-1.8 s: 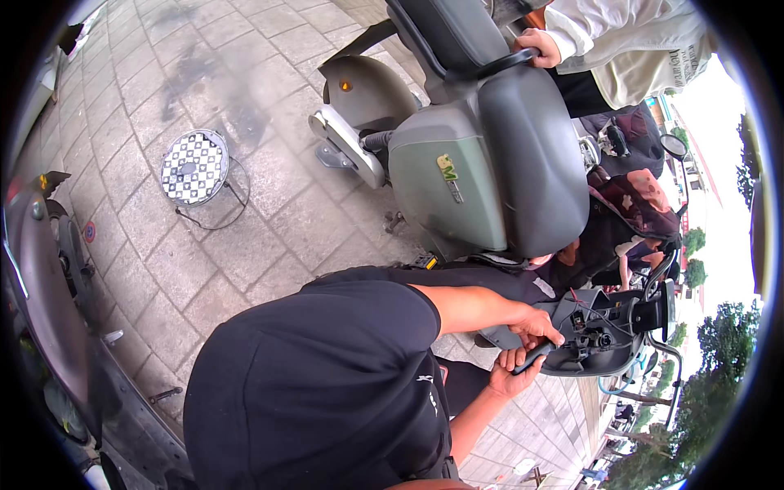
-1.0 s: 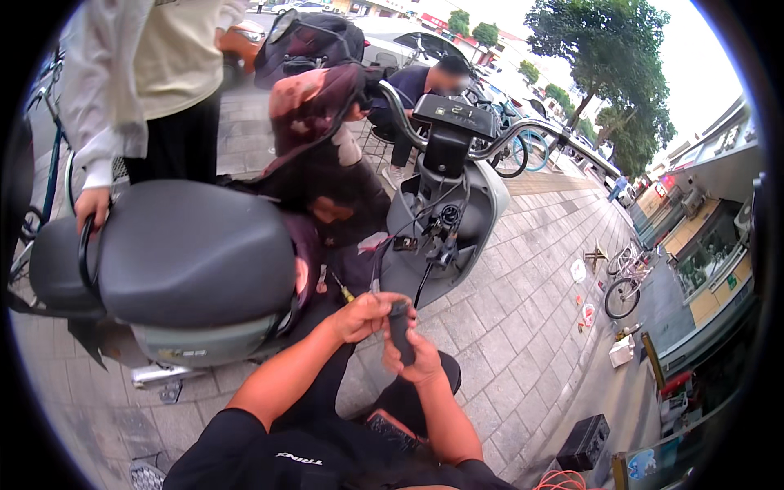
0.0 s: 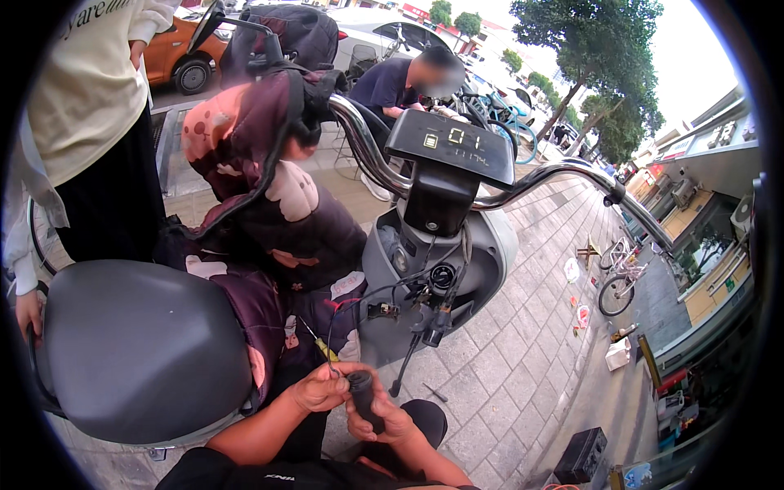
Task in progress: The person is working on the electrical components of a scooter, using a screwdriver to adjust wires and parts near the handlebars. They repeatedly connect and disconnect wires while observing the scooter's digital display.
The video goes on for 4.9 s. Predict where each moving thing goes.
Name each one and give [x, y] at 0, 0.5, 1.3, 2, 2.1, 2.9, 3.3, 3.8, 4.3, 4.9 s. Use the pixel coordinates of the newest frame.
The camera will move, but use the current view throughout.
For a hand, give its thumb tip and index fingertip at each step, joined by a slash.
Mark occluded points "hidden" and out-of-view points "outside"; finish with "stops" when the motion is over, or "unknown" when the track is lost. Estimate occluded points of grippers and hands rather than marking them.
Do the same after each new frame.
right hand: [379, 404]/[349, 406] [369, 402]/[351, 402] [360, 400]/[353, 399] [375, 402]/[351, 403] stops

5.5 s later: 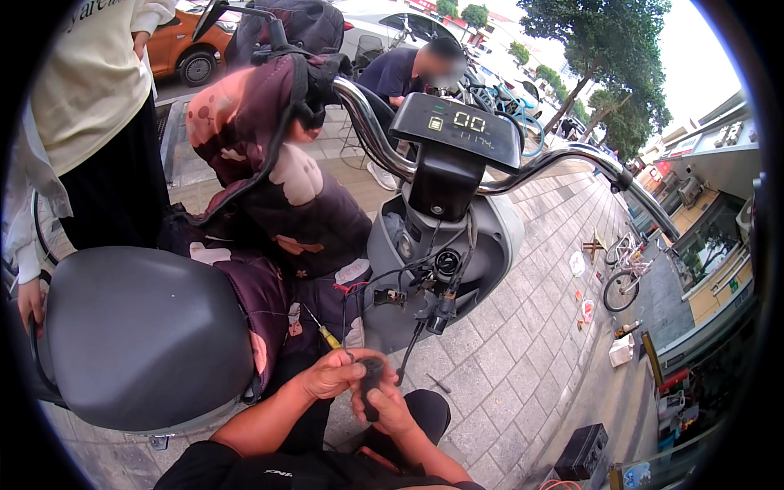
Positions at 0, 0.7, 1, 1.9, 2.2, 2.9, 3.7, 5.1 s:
left hand: [360, 366]/[387, 364] [367, 369]/[386, 360] [368, 368]/[386, 359] [368, 369]/[386, 360] [365, 369]/[387, 362] [368, 370]/[386, 363] [364, 371]/[387, 367] [374, 374]/[392, 365]

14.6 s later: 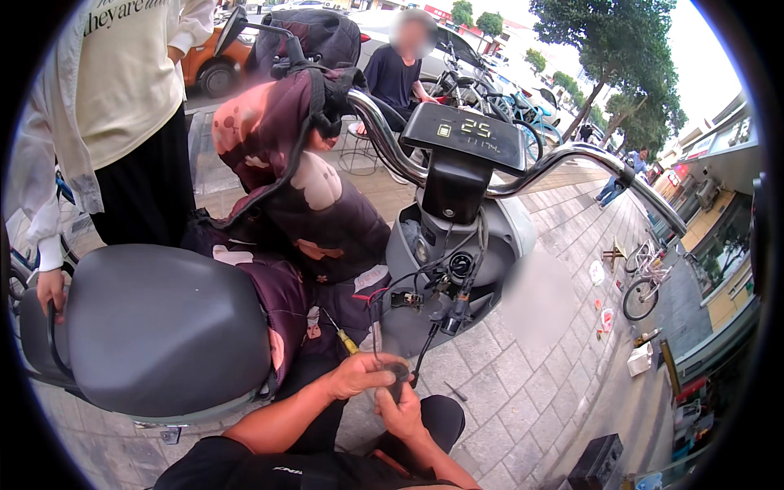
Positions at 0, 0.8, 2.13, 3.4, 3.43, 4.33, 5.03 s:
left hand: [392, 378]/[406, 366] [392, 378]/[406, 367] [393, 378]/[408, 367] [393, 379]/[406, 367] [393, 378]/[406, 367] [393, 379]/[406, 367] [409, 380]/[418, 364]
right hand: [379, 391]/[381, 390] [380, 391]/[381, 387] [382, 391]/[381, 389] [382, 391]/[381, 387] [382, 391]/[381, 387] [381, 391]/[380, 388] [396, 388]/[393, 386]

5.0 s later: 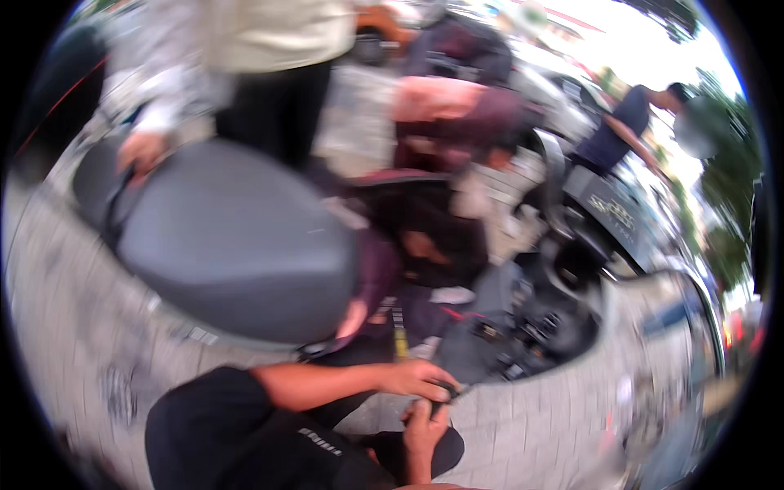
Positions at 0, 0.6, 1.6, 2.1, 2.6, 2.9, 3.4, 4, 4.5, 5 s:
right hand: [424, 400]/[422, 397] [412, 396]/[413, 389] [409, 397]/[409, 397] [408, 397]/[407, 396] [435, 411]/[406, 399] [434, 411]/[405, 400] [435, 410]/[404, 403] stops

